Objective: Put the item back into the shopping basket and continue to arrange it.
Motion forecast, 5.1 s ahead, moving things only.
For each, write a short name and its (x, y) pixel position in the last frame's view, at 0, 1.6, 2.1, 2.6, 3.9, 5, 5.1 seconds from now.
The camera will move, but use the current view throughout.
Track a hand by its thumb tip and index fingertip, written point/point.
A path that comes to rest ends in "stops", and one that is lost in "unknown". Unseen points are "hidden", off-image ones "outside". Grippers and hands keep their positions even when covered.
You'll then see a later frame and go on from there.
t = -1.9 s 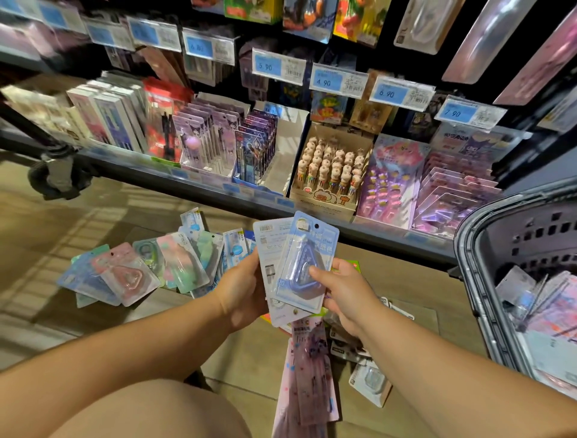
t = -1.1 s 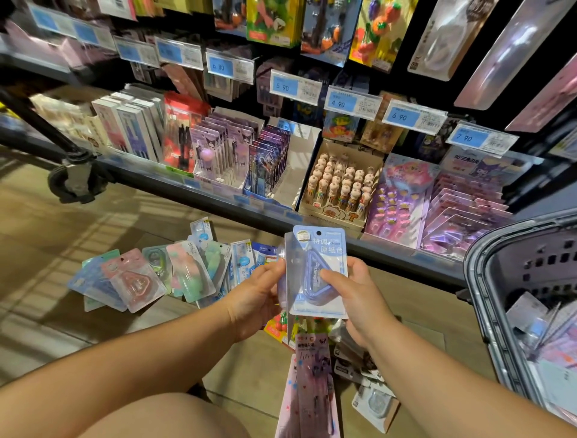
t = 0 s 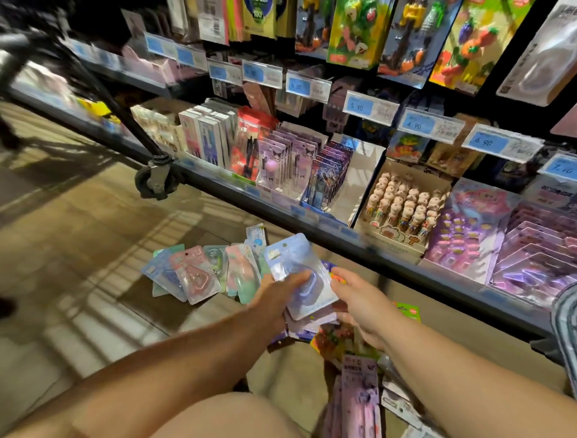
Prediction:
left hand: (315, 275)/(306, 272) outside/(566, 343) outside/(568, 311) outside outside outside outside/(576, 293)
right hand: (329, 281)/(324, 269) outside outside outside outside outside outside

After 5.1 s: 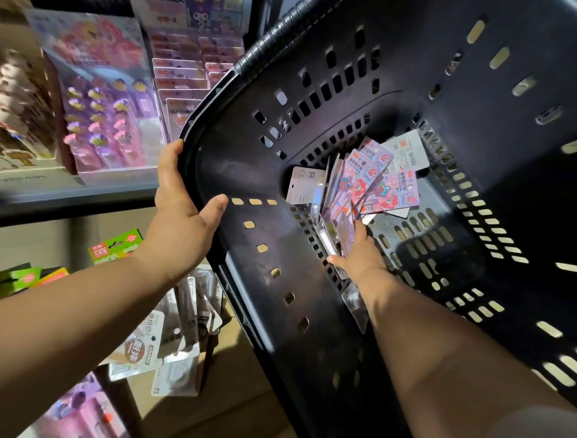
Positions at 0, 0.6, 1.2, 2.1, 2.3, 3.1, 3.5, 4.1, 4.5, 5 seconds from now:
green correction tape pack: (343, 233) (345, 234) (340, 227) (354, 207) (353, 174) (211, 36) (82, 31) outside hidden outside
pink triangular correction tape pack: hidden hidden hidden (352, 255) (346, 235) (217, 230) (228, 137) (128, 135) hidden outside
purple two-pen pack: hidden hidden hidden (372, 276) (368, 264) (273, 311) (280, 233) (253, 226) (122, 144) (107, 320)
left hand: (223, 194)/(182, 140) (221, 194)/(183, 138) (224, 196)/(184, 138) (222, 198)/(184, 144) (244, 199)/(187, 137) (232, 127)/(206, 38) (94, 125)/(174, 145) (39, 224)/(140, 148) unknown
right hand: (329, 258)/(357, 221) (343, 266)/(359, 216) (335, 244)/(360, 194) (354, 221)/(365, 219) (357, 193)/(360, 178) (223, 133)/(231, 107) (272, 39)/outside (235, 24)/(234, 30) (155, 86)/outside (55, 322)/(50, 313)

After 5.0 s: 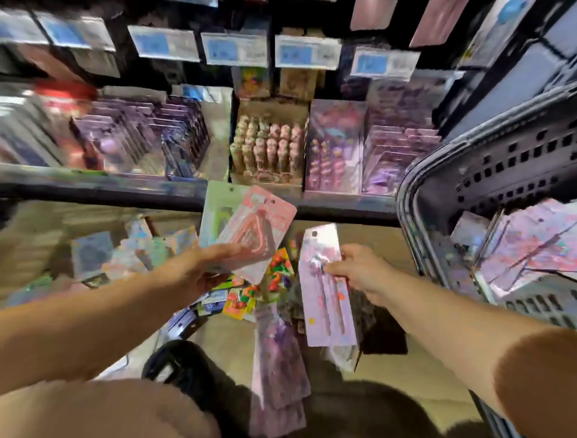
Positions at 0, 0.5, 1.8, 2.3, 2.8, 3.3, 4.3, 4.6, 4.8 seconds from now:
green correction tape pack: (221, 219) (200, 247) (44, 306) hidden hidden hidden hidden hidden hidden
pink triangular correction tape pack: (255, 234) (231, 259) (73, 287) (84, 279) stops
purple two-pen pack: (325, 285) (273, 338) (247, 346) (247, 346) hidden hidden hidden hidden hidden
purple two-pen pack: hidden hidden hidden hidden hidden (538, 238) (517, 240) (510, 241) (509, 243)
purple two-pen pack with white back: outside outside outside outside outside outside (572, 209) (549, 217) (541, 204)
left hand: (244, 257)/(246, 253) (216, 276)/(225, 269) (96, 298)/(83, 300) (165, 240)/(162, 239) (388, 194)/(364, 191) (436, 197)/(412, 162) (433, 189)/(423, 165) stops
right hand: (322, 272)/(322, 266) (281, 282)/(288, 274) (145, 265)/(135, 259) (223, 213)/(217, 219) (441, 169)/(438, 164) (540, 243)/(554, 246) (529, 222)/(575, 223) (517, 229)/(551, 233) (514, 228)/(538, 230)

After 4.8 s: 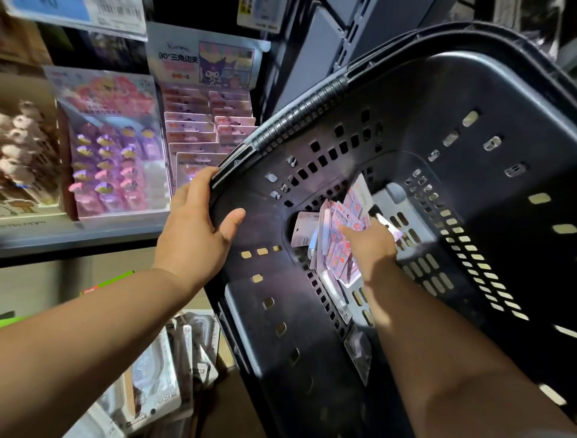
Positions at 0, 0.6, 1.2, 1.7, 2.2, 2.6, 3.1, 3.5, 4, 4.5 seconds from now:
purple two-pen pack: (343, 240) (354, 253) (403, 295) (265, 348) outside outside outside outside outside outside
purple two-pen pack with white back: hidden hidden (506, 311) (423, 313) (13, 310) outside outside outside outside outside
purple two-pen pack with white back: (362, 197) (367, 193) (502, 105) hidden hidden hidden hidden hidden hidden hidden
pair of purple pen packs: hidden (334, 225) (316, 253) (163, 390) outside outside outside outside outside outside
left hand: (238, 207)/(218, 169) (243, 218)/(215, 165) (323, 315)/(259, 193) (223, 341)/(220, 257) outside outside outside outside outside outside
right hand: (343, 226)/(365, 222) (371, 227)/(377, 230) (421, 229)/(427, 213) (328, 199)/(314, 188) outside outside outside outside outside outside/(32, 437)

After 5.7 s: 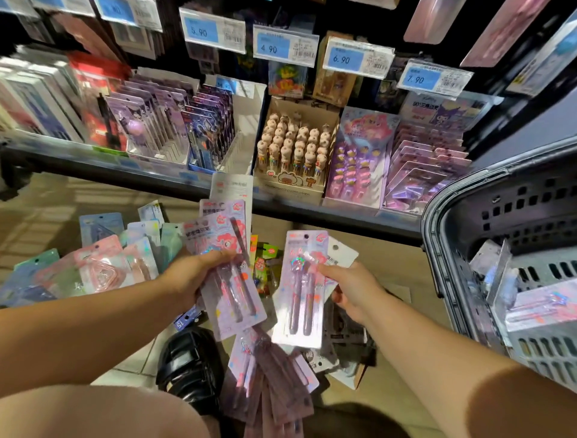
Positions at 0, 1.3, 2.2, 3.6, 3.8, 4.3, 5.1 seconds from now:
purple two-pen pack: (301, 288) (291, 380) stops
purple two-pen pack with white back: (337, 262) (307, 259) (311, 312) (275, 361) (275, 361) (275, 361) hidden
purple two-pen pack with white back: (232, 191) (272, 197) (245, 187) (304, 243) (305, 242) (313, 260) hidden
pair of purple pen packs: (224, 274) (256, 285) (235, 275) (264, 281) (266, 281) (250, 275) (256, 321)
left hand: (237, 254)/(236, 252) (269, 267)/(269, 254) (247, 252)/(247, 243) (276, 259)/(273, 258) (274, 261)/(276, 264) (257, 252)/(263, 245) (245, 300)/(245, 321)
right hand: (314, 269)/(315, 261) (317, 219)/(304, 233) (286, 267)/(316, 270) (310, 220)/(309, 232) (305, 227)/(297, 223) (308, 252)/(310, 246) (287, 278)/(287, 276)

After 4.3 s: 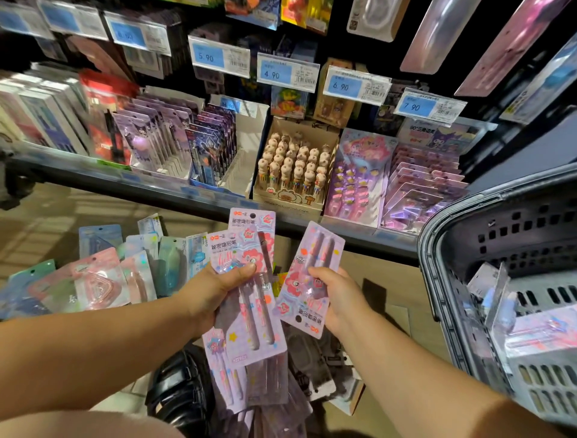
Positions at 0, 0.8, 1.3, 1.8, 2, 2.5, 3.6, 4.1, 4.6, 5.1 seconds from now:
pair of purple pen packs: (246, 294) (250, 341) (262, 351) (262, 351) hidden hidden hidden hidden hidden hidden
bunch of yellow-pink and lilac correction tape packs: (494, 296) (494, 296) (494, 296) (494, 296) (503, 295) (494, 281) (510, 302) (519, 309) (576, 282) (403, 220)
left hand: (254, 271)/(260, 263) (240, 318)/(239, 340) (330, 263)/(317, 274) (469, 272)/(434, 240) (464, 270)/(444, 228) (456, 270)/(452, 229) (453, 272)/(461, 233) (455, 272)/(458, 231) (562, 270)/(508, 208) (377, 234)/(383, 182)
right hand: (305, 271)/(307, 264) (283, 297)/(283, 295) (384, 244)/(382, 248) (531, 295)/(524, 300) (511, 302)/(519, 313) (468, 273)/(519, 289) (497, 311)/(517, 311) (509, 313)/(522, 319) outside (426, 231)/(418, 218)

